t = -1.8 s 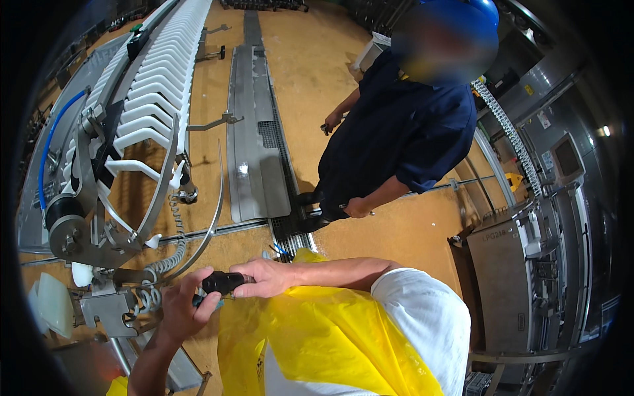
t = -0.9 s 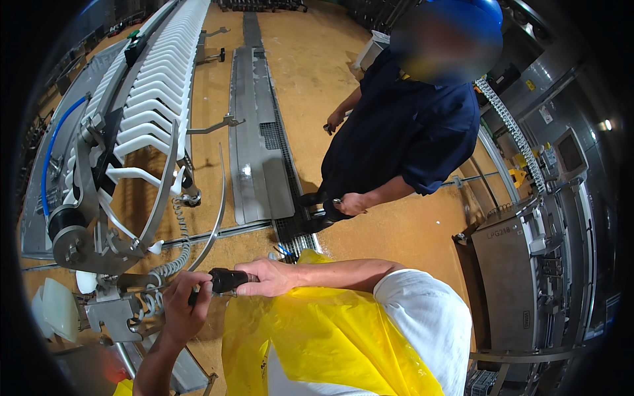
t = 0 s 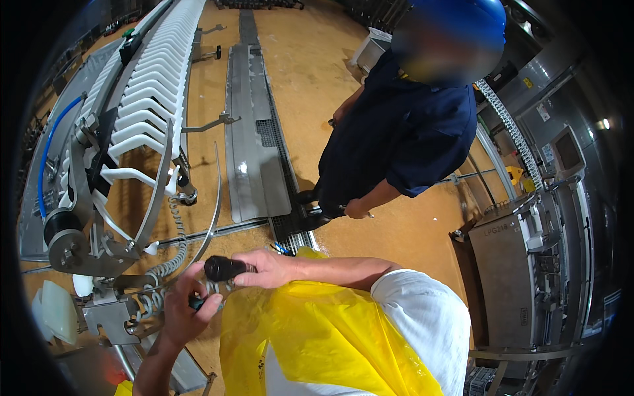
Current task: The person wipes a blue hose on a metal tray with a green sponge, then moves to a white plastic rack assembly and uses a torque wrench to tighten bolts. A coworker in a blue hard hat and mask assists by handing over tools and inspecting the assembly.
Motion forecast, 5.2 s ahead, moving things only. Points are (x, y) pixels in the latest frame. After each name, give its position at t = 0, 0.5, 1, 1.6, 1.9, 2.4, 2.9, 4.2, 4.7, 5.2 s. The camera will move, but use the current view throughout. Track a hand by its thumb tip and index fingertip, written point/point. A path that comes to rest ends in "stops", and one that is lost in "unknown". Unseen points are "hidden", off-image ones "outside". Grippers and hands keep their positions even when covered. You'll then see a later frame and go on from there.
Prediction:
black air nozzle on a coiled hose: (227, 268) (278, 151) (289, 127) (306, 113) (311, 115) (299, 120) (298, 126) (312, 106) stops
green sponge: (196, 303) (207, 318) (131, 344) (65, 224) (56, 177) hidden hidden (33, 195) hidden hidden
left hand: (215, 297)/(202, 268) (228, 313)/(221, 298) (135, 327)/(123, 306) (71, 112)/(73, 105) (63, 134)/(66, 138) unknown
right hand: (236, 283)/(235, 275) (276, 163)/(271, 186) (286, 138)/(276, 162) (305, 124)/(292, 144) (310, 124)/(298, 143) (299, 128)/(293, 147) (298, 135)/(292, 151) (304, 127)/(295, 143) stops

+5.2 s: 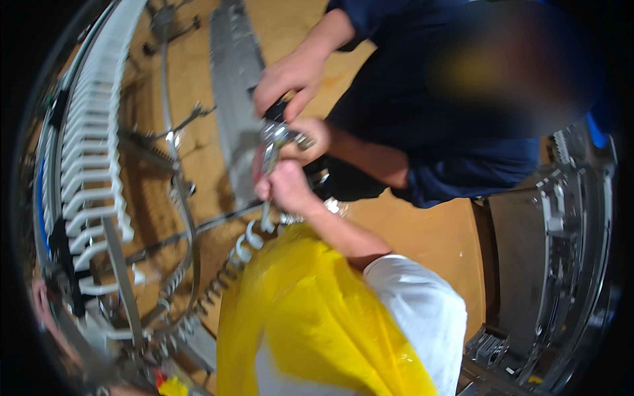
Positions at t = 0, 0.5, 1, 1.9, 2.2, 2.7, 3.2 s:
black air nozzle on a coiled hose: (276, 113) (289, 122) (301, 123) (293, 132) (287, 138) (273, 155) (266, 149)
right hand: (263, 156)/(261, 173) (270, 161)/(280, 178) (286, 158)/(294, 177) (285, 157)/(293, 175) (274, 162)/(280, 178) (271, 174)/(260, 188) (276, 160)/(246, 172)

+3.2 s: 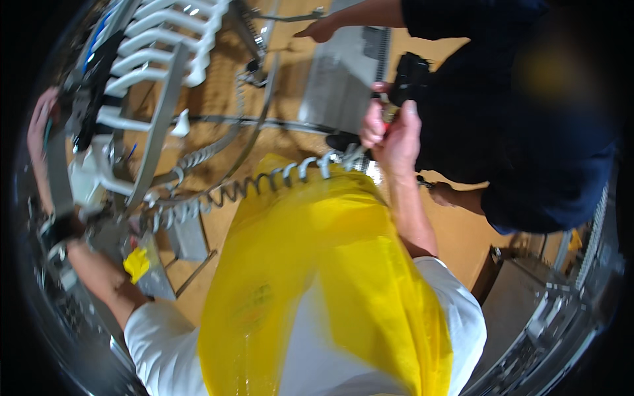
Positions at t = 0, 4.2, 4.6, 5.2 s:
black air nozzle on a coiled hose: (407, 82) (412, 90) (310, 153) (294, 177)
right hand: (411, 98)/(371, 88) (415, 112)/(376, 122) (308, 182)/(286, 165) (292, 207)/(275, 181)

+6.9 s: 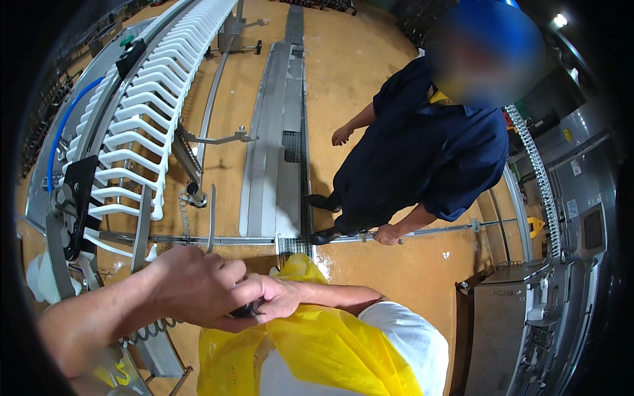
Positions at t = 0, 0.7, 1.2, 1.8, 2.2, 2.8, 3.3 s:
black air nozzle on a coiled hose: (246, 308) (247, 309) (247, 300) (251, 309) (245, 295) (245, 304) (243, 303)
left hand: (253, 319)/(234, 288) (257, 325)/(233, 291) (245, 320)/(220, 286) (252, 321)/(229, 294) (247, 306)/(226, 282) (248, 325)/(229, 286) (248, 324)/(227, 286)
right hand: (252, 326)/(232, 316) (242, 326)/(229, 316) (243, 324)/(243, 315) (239, 328)/(229, 319) (234, 321)/(234, 310) stops

